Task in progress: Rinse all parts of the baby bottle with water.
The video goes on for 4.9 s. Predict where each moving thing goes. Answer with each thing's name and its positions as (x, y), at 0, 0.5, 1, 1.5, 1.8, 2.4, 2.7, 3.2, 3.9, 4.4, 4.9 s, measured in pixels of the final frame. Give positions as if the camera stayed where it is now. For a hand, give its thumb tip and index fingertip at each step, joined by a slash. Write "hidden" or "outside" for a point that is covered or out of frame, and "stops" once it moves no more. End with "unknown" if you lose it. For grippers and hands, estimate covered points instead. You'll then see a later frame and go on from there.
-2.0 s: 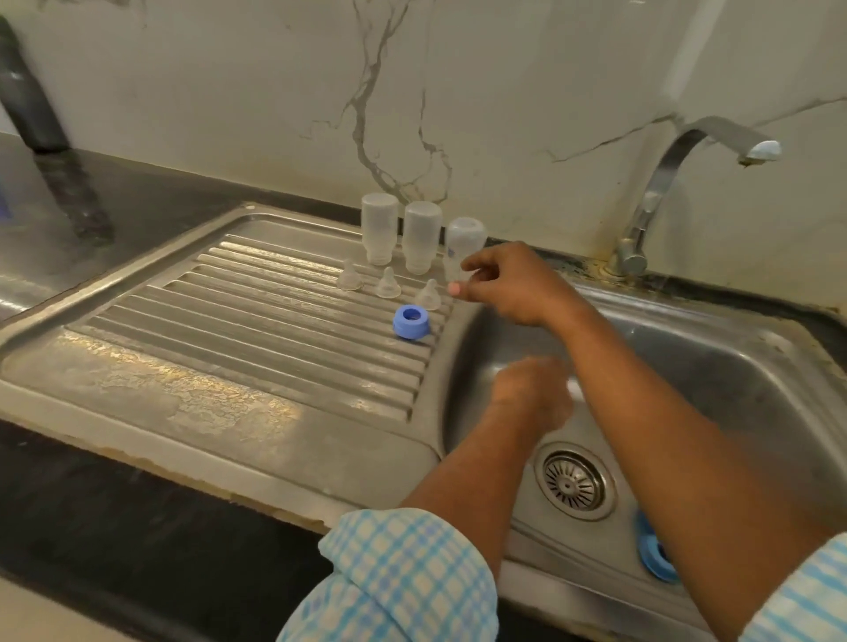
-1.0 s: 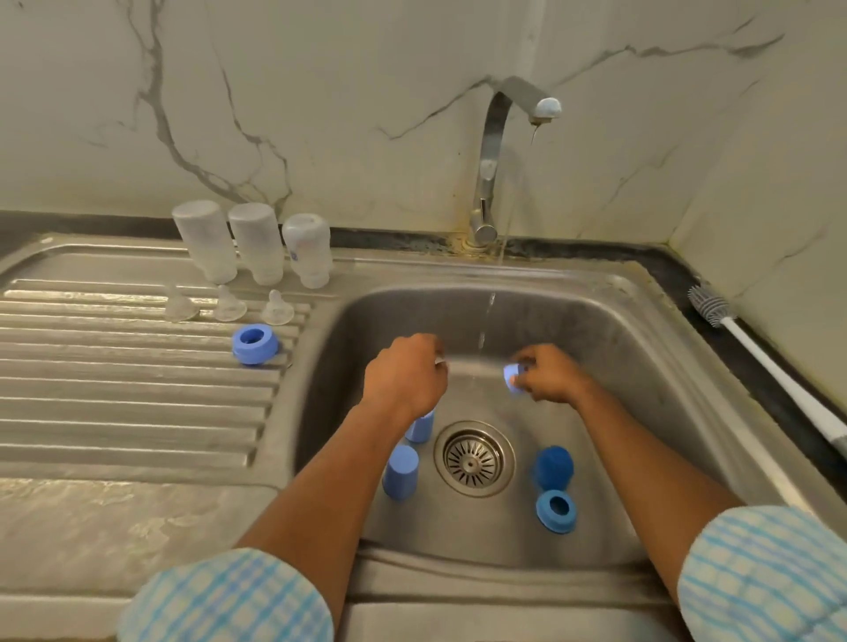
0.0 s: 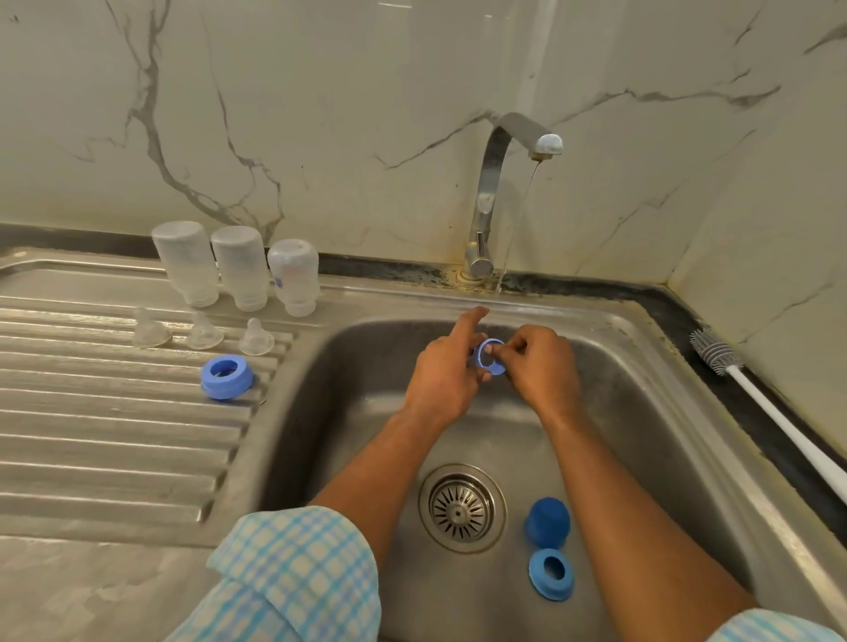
periwinkle bottle collar ring: (491, 356) (484, 359) (480, 362) (476, 367) (477, 355) (474, 359) (480, 356) (483, 353) (483, 348) (473, 350) (474, 348)
left hand: (481, 369)/(479, 309) (470, 366)/(476, 310) (474, 360)/(476, 312) (460, 368)/(463, 320) (462, 372)/(465, 340) (473, 378)/(472, 368) (491, 365)/(482, 371) (486, 372)/(483, 361) (495, 367)/(467, 332) (477, 365)/(447, 304) (477, 359)/(452, 298)
right hand: (489, 346)/(502, 358) (493, 348)/(496, 360) (487, 354)/(490, 378) (490, 361)/(485, 371) (494, 356)/(486, 349) (480, 342)/(480, 340) (481, 341)/(480, 332) (468, 351)/(480, 341) (501, 334)/(485, 337) (476, 352)/(476, 341) (466, 347)/(470, 346)

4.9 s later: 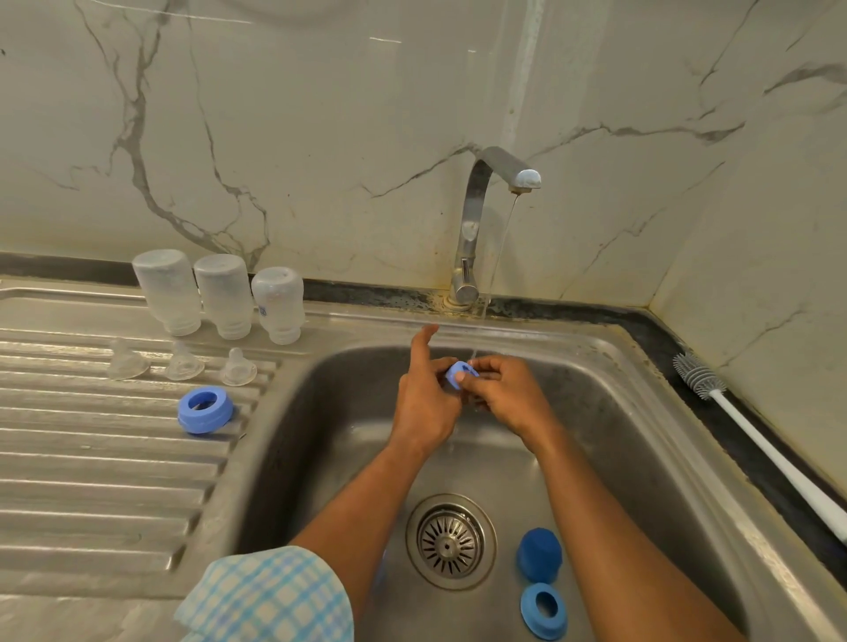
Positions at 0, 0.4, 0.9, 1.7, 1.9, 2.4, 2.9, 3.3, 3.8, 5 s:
periwinkle bottle collar ring: (461, 375) (474, 380) (466, 382) (497, 366) (489, 364) (543, 357) (548, 357) (504, 380) (452, 408) (130, 400)
left hand: (464, 385)/(438, 324) (494, 396)/(480, 369) (484, 397)/(464, 373) (498, 401)/(500, 344) (486, 416)/(489, 358) (425, 406)/(429, 368) (439, 416)/(444, 387) (437, 421)/(444, 396) (453, 430)/(447, 399) (114, 416)/(111, 378)
right hand: (453, 374)/(457, 372) (494, 358)/(469, 374) (486, 369)/(476, 370) (481, 386)/(489, 342) (474, 391)/(478, 359) (527, 364)/(536, 364) (525, 365)/(530, 369) (492, 426)/(509, 435) (451, 432)/(473, 375) (169, 383)/(167, 374)

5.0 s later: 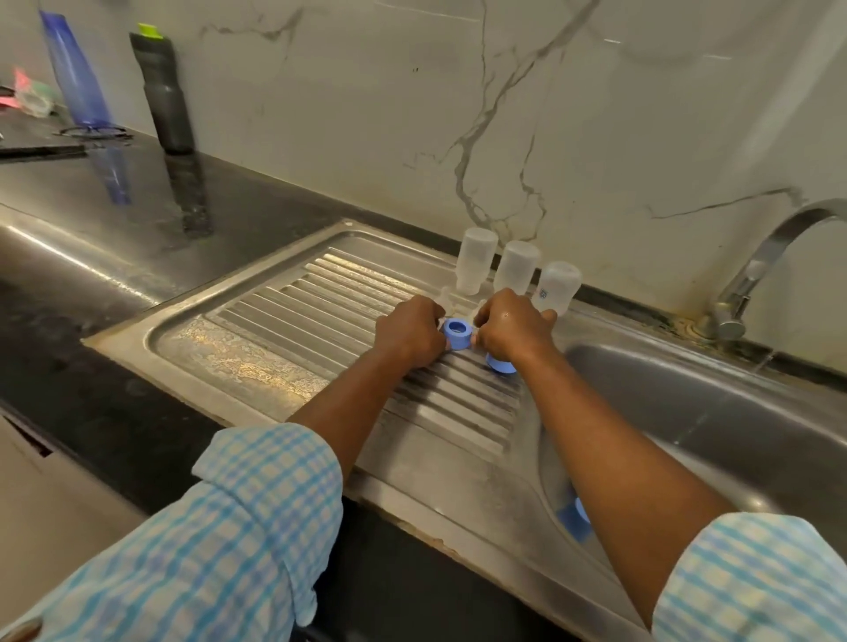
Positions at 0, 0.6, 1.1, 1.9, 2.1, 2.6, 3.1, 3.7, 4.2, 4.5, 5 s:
turquoise bottle collar ring: outside outside outside (719, 635) (706, 532) (723, 395) (721, 394) (710, 413) (718, 423) (704, 412) (719, 410)
left hand: (445, 340)/(440, 313) (662, 432)/(666, 416) (690, 508)/(688, 490) (664, 478)/(674, 464) (672, 471)/(677, 453) (737, 417)/(718, 381) (720, 406)/(722, 374) (702, 421)/(718, 397) (714, 425)/(728, 398) (698, 415)/(712, 392) (701, 414)/(714, 385)
right hand: (481, 329)/(480, 322) (680, 456)/(678, 425) outside/(773, 638) (723, 626)/(713, 615) (714, 540)/(692, 512) (733, 412)/(730, 383) (732, 404)/(722, 389) (708, 405)/(705, 401) (716, 412)/(717, 414) (718, 411)/(703, 395) (721, 394)/(718, 393)

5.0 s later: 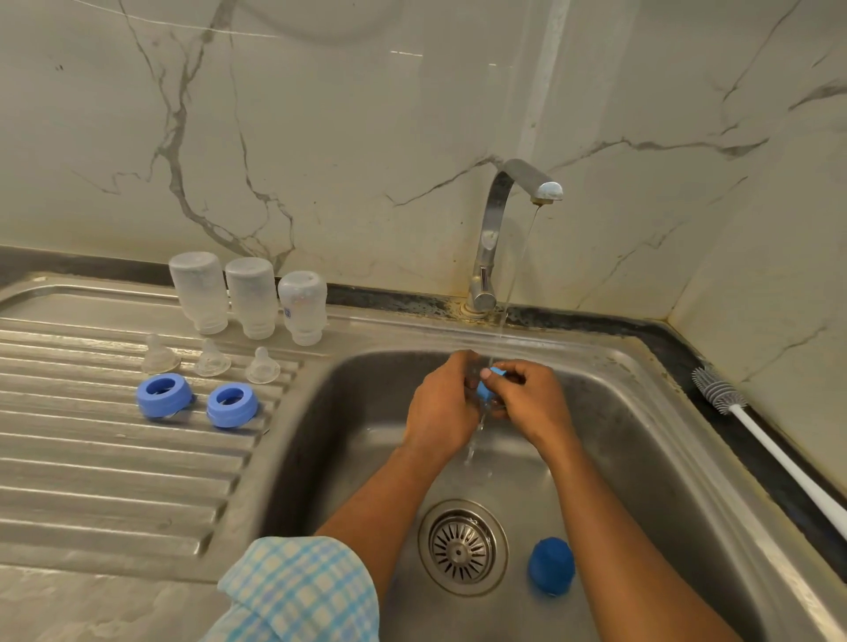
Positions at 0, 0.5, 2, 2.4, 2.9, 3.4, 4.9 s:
left hand: (473, 396)/(478, 362) (478, 410)/(473, 391) (479, 400)/(483, 381) (491, 406)/(492, 385) (498, 414)/(493, 379) (491, 403)/(486, 371) (489, 398)/(485, 370)
right hand: (484, 369)/(484, 368) (485, 373)/(480, 366) (484, 371)/(477, 371) (505, 366)/(499, 369) (503, 366)/(496, 362) (485, 364)/(493, 378) (491, 373)/(475, 373)

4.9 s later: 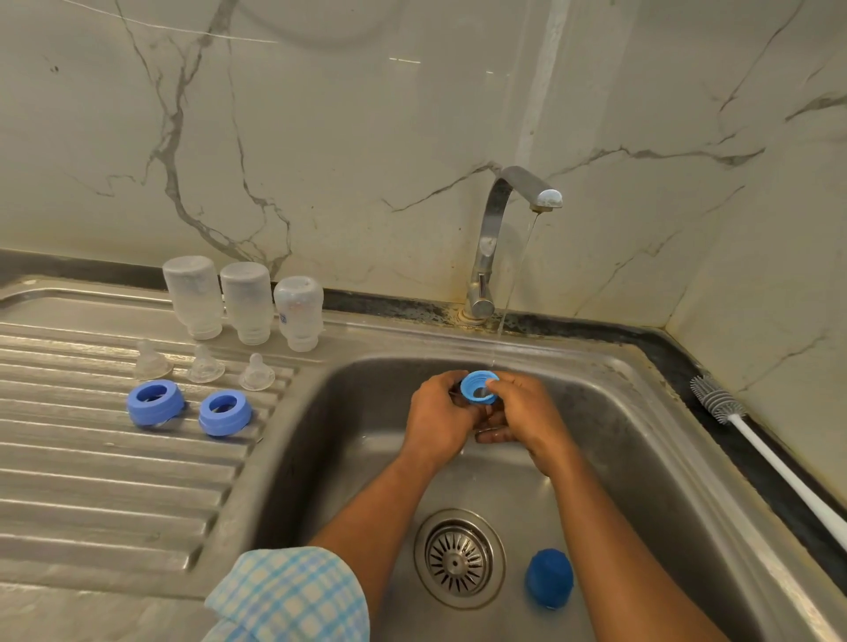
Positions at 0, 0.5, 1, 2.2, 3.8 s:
turquoise bottle collar ring: (480, 387) (481, 388) (483, 388) (546, 434) (521, 453)
left hand: (487, 406)/(483, 377) (501, 393)/(490, 406) (506, 436)/(500, 423) (442, 453)/(439, 429) (450, 454)/(444, 435)
right hand: (489, 380)/(473, 380) (487, 367)/(476, 383) (487, 375)/(482, 373) (533, 433)/(554, 422) (517, 430)/(539, 426)

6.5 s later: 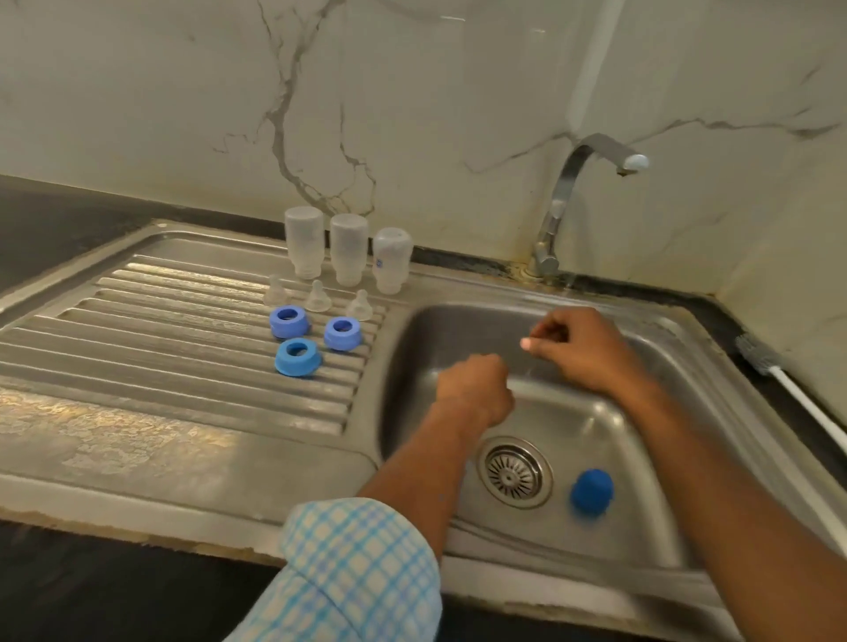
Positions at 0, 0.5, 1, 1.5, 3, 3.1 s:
dark blue bottle cap: (592, 491) (591, 493) (552, 430) (548, 329) (534, 345) (530, 347)
left hand: (504, 388)/(498, 372) (502, 387)/(496, 373) (507, 389)/(499, 372) (554, 342)/(535, 322) (524, 359)/(537, 323) (523, 361)/(533, 326)
right hand: (514, 343)/(522, 337) (584, 499)/(586, 464) (558, 441)/(562, 419) (554, 338)/(551, 320) (544, 343)/(537, 347) (541, 354)/(533, 352)

